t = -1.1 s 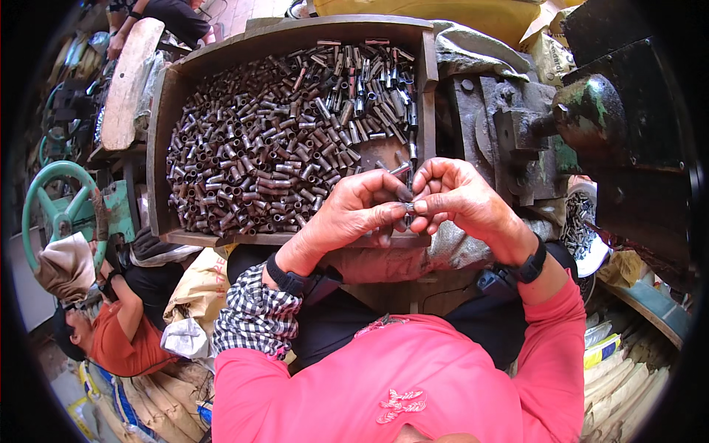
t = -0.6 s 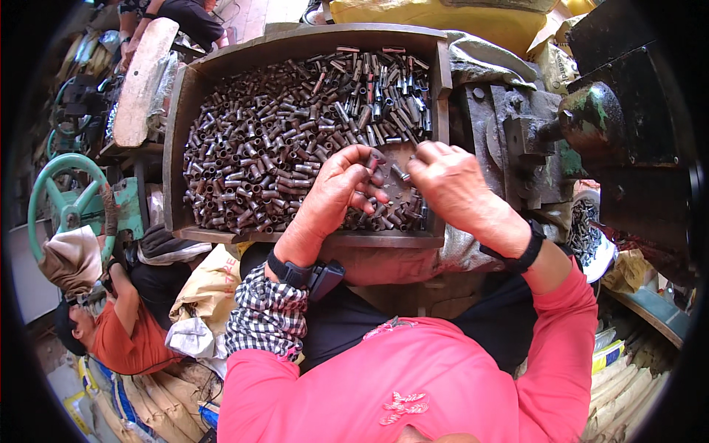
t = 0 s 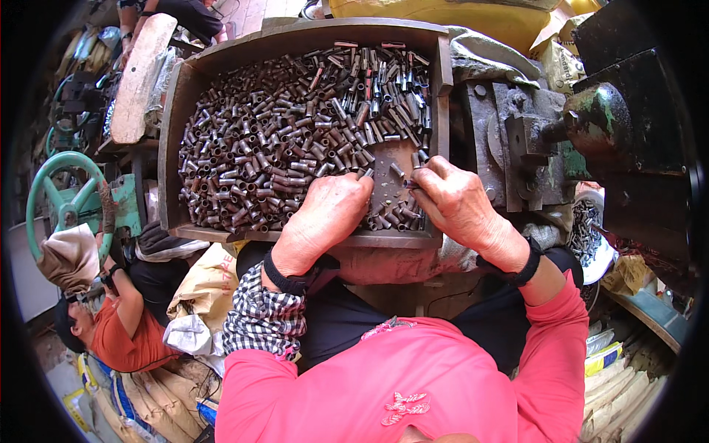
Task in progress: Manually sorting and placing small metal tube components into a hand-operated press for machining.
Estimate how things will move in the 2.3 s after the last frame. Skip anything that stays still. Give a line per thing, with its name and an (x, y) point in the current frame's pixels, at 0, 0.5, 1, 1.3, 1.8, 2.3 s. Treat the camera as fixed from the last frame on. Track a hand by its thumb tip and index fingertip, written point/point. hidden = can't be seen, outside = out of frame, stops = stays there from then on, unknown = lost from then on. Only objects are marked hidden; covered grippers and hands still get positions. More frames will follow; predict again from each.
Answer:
small shiny metal tube: (410, 184) (421, 171) (413, 172) stops
left hand: (364, 201)/(360, 194) (395, 186)/(393, 184) (393, 173)/(399, 169) (392, 171)/(396, 166) (402, 177)/(402, 172) (401, 177)/(406, 172)
right hand: (419, 189)/(424, 181) (423, 180)/(414, 158) (430, 167)/(428, 165) (432, 166)/(429, 166) (431, 171)/(430, 170) (432, 171)/(434, 171)

